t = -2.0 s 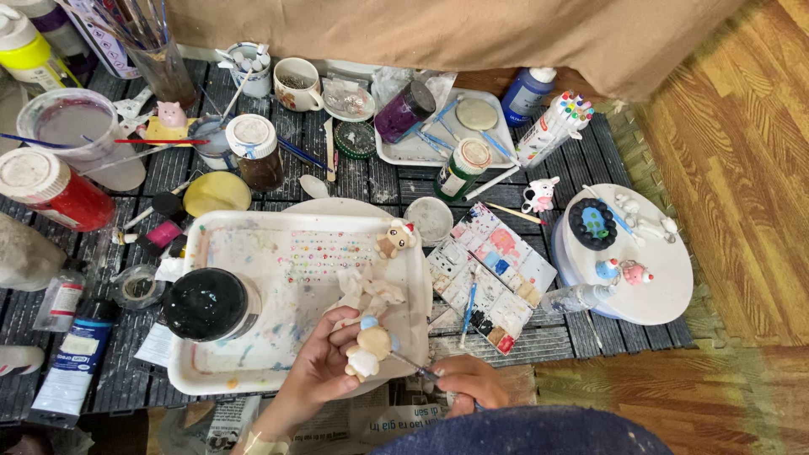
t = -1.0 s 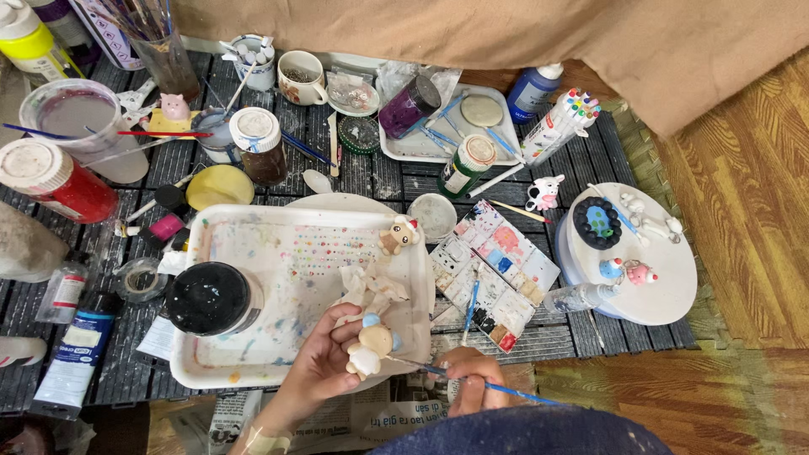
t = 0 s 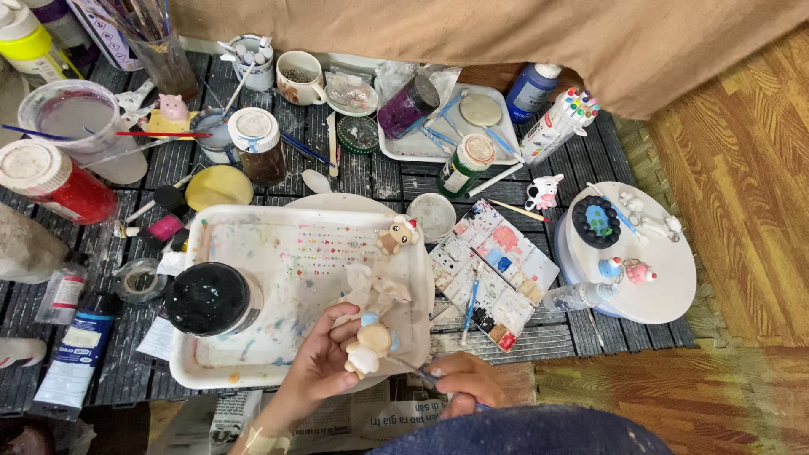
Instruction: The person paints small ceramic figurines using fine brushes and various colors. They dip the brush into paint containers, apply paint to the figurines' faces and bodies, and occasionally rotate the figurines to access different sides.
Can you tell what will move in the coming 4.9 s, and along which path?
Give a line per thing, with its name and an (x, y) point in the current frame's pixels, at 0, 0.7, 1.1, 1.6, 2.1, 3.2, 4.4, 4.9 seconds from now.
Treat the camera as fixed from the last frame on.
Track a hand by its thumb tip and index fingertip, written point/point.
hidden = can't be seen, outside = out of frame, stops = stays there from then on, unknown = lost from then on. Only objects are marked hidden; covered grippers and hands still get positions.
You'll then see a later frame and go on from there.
small figurine with blue ears: (370, 344) (372, 343) (371, 345) (373, 344) (375, 345) (381, 339) (371, 331) (379, 324)
fine blue paintbrush: (437, 380) (450, 371) (442, 370) (444, 370) (447, 353) (455, 324) (423, 351) (433, 353)
large paint-stained white tray: (301, 296) (301, 296) (301, 296) (301, 296) (301, 296) (296, 290) (281, 289) (292, 287)
white jar with black lid: (214, 300) (214, 300) (214, 300) (214, 300) (214, 300) (212, 278) (212, 238) (225, 227)
brown figurine with red hat: (399, 234) (399, 234) (399, 234) (399, 234) (399, 234) (403, 247) (403, 280) (410, 288)
left hand: (359, 376)/(359, 307) (359, 377)/(360, 308) (360, 378)/(358, 306) (362, 376)/(360, 306) (362, 378)/(360, 308) (378, 365)/(364, 333) (360, 352)/(353, 320) (362, 355)/(350, 319)
right hand: (451, 392)/(445, 381) (458, 372)/(444, 366) (447, 371)/(433, 364) (445, 366)/(428, 363) (429, 336)/(421, 336) (422, 313)/(446, 317) (391, 347)/(413, 347) (390, 345)/(422, 348)

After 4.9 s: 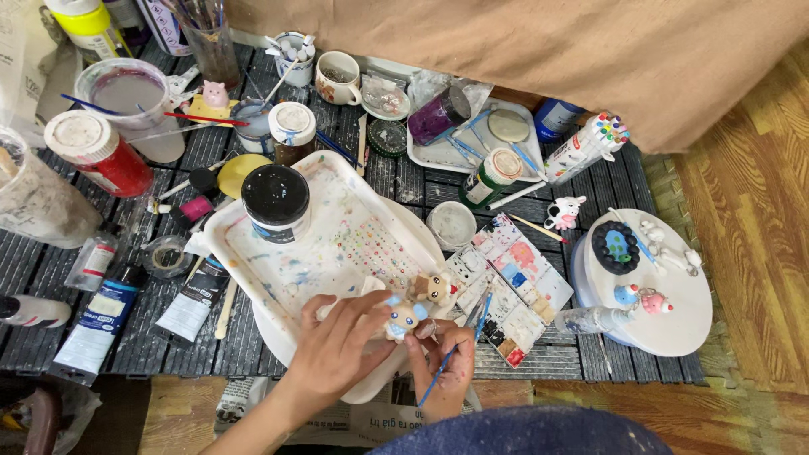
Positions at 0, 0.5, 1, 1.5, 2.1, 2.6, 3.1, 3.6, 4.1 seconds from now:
small figurine with blue ears: (403, 317) (408, 324) (408, 315) (421, 294) (419, 280) (417, 282) (404, 309) (400, 322) (395, 327)
fine blue paintbrush: (450, 354) (453, 363) (447, 355) (458, 329) (457, 316) (458, 312) (449, 347) (445, 350) (441, 344)
white jar with black lid: (277, 205) (293, 194) (304, 185) (290, 189) (251, 240) (260, 250) (268, 242) (277, 226) (297, 212)
crumpled white tissue: (367, 293) (367, 293) (370, 314) (286, 243) (311, 275) stops
brown figurine with red hat: (435, 288) (433, 298) (432, 305) (431, 280) (430, 250) (430, 249) (434, 266) (435, 281) (439, 300)
left hand: (385, 345)/(384, 307) (339, 329)/(313, 294) (365, 354)/(371, 309) (293, 285)/(302, 268) (293, 275)/(201, 218) (292, 277)/(216, 218) (380, 333)/(364, 296) (387, 333)/(398, 309) (380, 342)/(391, 313)
right hand: (409, 341)/(440, 347) (414, 345)/(443, 354) (410, 336)/(438, 344) (425, 310)/(450, 320) (422, 298)/(448, 308) (421, 298)/(447, 308) (406, 328)/(438, 336) (400, 341)/(433, 345) (395, 342)/(429, 343)

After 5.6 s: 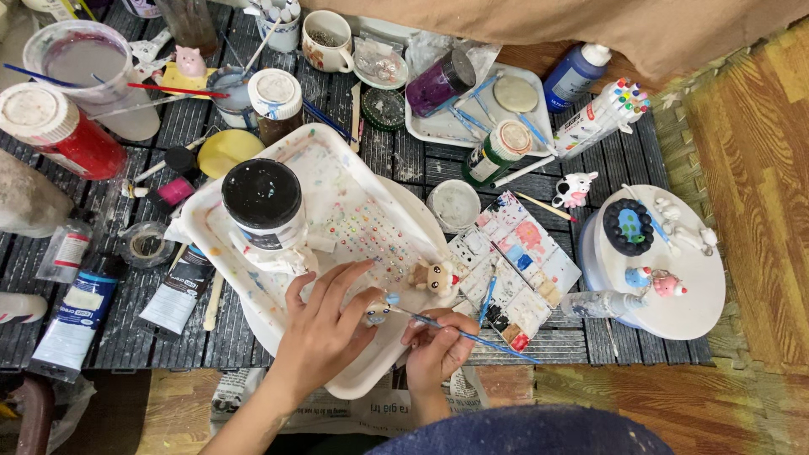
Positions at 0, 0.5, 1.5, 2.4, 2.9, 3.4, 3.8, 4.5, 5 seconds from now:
fine blue paintbrush: (463, 334) (461, 333) (454, 336) (461, 331) (475, 322) (460, 342) (455, 342) (504, 337) (481, 339)
left hand: (369, 329)/(374, 295) (370, 330)/(373, 296) (368, 328)/(373, 295) (369, 330)/(371, 294) (375, 332)/(368, 294) (381, 334)/(367, 290) stops
right hand: (451, 330)/(444, 322) (449, 329)/(438, 321) (447, 332)/(438, 325) (464, 328)/(452, 322) (468, 317)/(464, 306) (440, 316)/(440, 307) (444, 316)/(438, 300) (501, 326)/(496, 322) (471, 330)/(464, 318)

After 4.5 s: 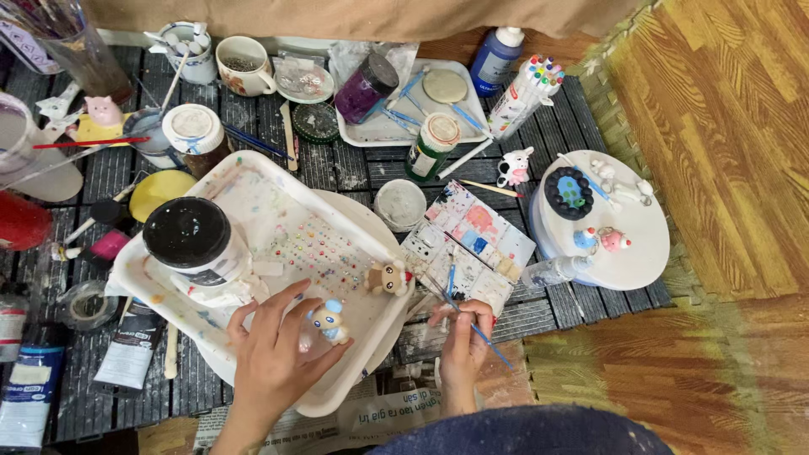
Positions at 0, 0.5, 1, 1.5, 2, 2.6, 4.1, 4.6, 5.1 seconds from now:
small figurine with blue ears: (329, 322) (328, 323) (330, 328) (329, 323) (334, 327) hidden (335, 314) (345, 315) (348, 313)
fine blue paintbrush: (470, 324) (449, 330) (414, 338) (453, 340) (341, 136) (147, 110) (537, 282) (520, 247) (515, 234)
white jar with black lid: (196, 241) (196, 241) (196, 241) (196, 241) (183, 298) (189, 274) stops
left hand: (345, 343)/(314, 304) (344, 343)/(312, 303) (338, 346)/(315, 305) (339, 342)/(315, 302) (355, 353)/(322, 308) (342, 312)/(334, 299) (353, 338)/(321, 290) (364, 339)/(337, 294) (364, 337)/(337, 293)
right hand: (465, 314)/(460, 310) (437, 324)/(428, 313) (402, 330)/(391, 322) (460, 341)/(431, 315) (331, 131)/(332, 132) (155, 111)/(135, 104) (517, 260)/(504, 255) (501, 236)/(502, 237) (501, 227)/(504, 232)

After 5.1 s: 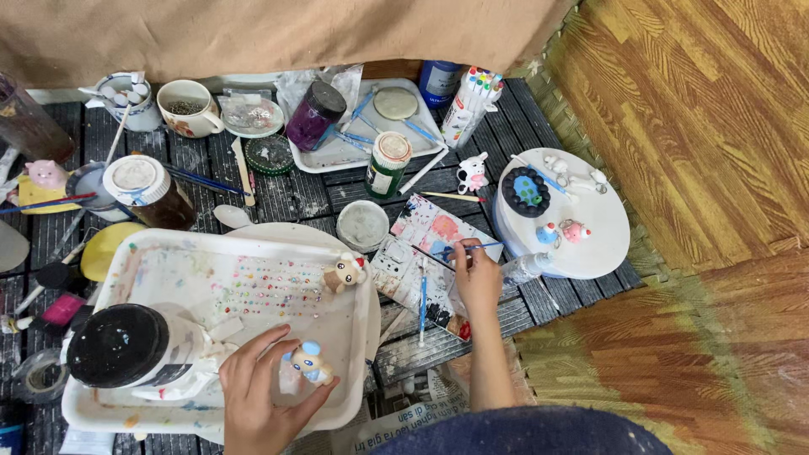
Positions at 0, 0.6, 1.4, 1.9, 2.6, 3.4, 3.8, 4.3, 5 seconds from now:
fine blue paintbrush: (473, 248) (474, 243) (473, 239) (462, 281) (407, 355) (405, 357) (404, 358) (403, 358) (394, 366)
white jar with black lid: (134, 346) (134, 346) (134, 346) (134, 346) (121, 361) stops
right hand: (458, 243)/(462, 247) (459, 242)/(463, 247) (456, 238)/(459, 244) (440, 272)/(433, 284) (391, 350)/(385, 347) (387, 351)/(376, 349) (388, 352)/(378, 350) (389, 352)/(379, 349) (386, 338)/(375, 327)

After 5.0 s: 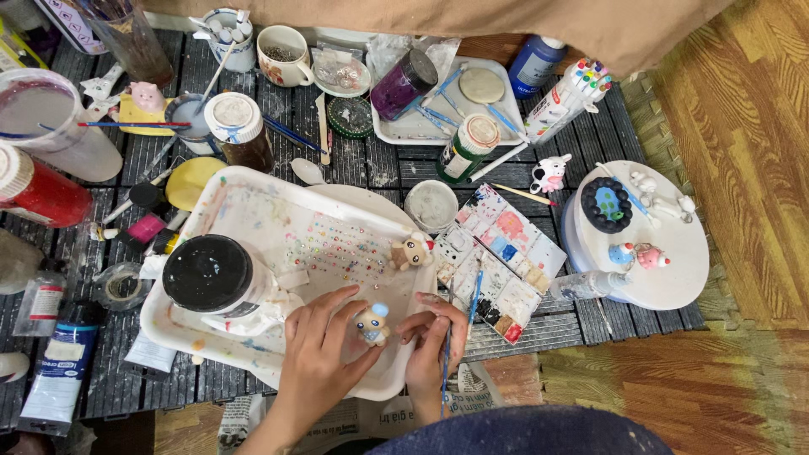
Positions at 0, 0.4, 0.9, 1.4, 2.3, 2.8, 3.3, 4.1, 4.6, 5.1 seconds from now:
small figurine with blue ears: (372, 324) (370, 323) (365, 319) (362, 319) (343, 307) (352, 303) (344, 303) (333, 302) (335, 303) (321, 315)
fine blue paintbrush: (447, 348) (443, 351) (427, 356) (444, 350) (339, 84) (191, 65) (200, 79) (198, 54) (196, 58) (420, 128)
left hand: (378, 348)/(361, 304) (377, 347)/(360, 304) (373, 344)/(356, 300) (370, 343)/(351, 299) (358, 329)/(334, 283) (342, 312)/(339, 290) (340, 313)/(331, 287) (337, 315)/(322, 285) (336, 320)/(322, 287) (338, 337)/(306, 295)
right hand: (445, 319)/(435, 305) (423, 317)/(426, 312) (393, 344)/(406, 332) (429, 332)/(417, 321) (305, 86)/(304, 85) (197, 81)/(199, 57) (192, 82)/(211, 79) (192, 44)/(200, 39) (188, 49)/(206, 45) (409, 121)/(407, 128)

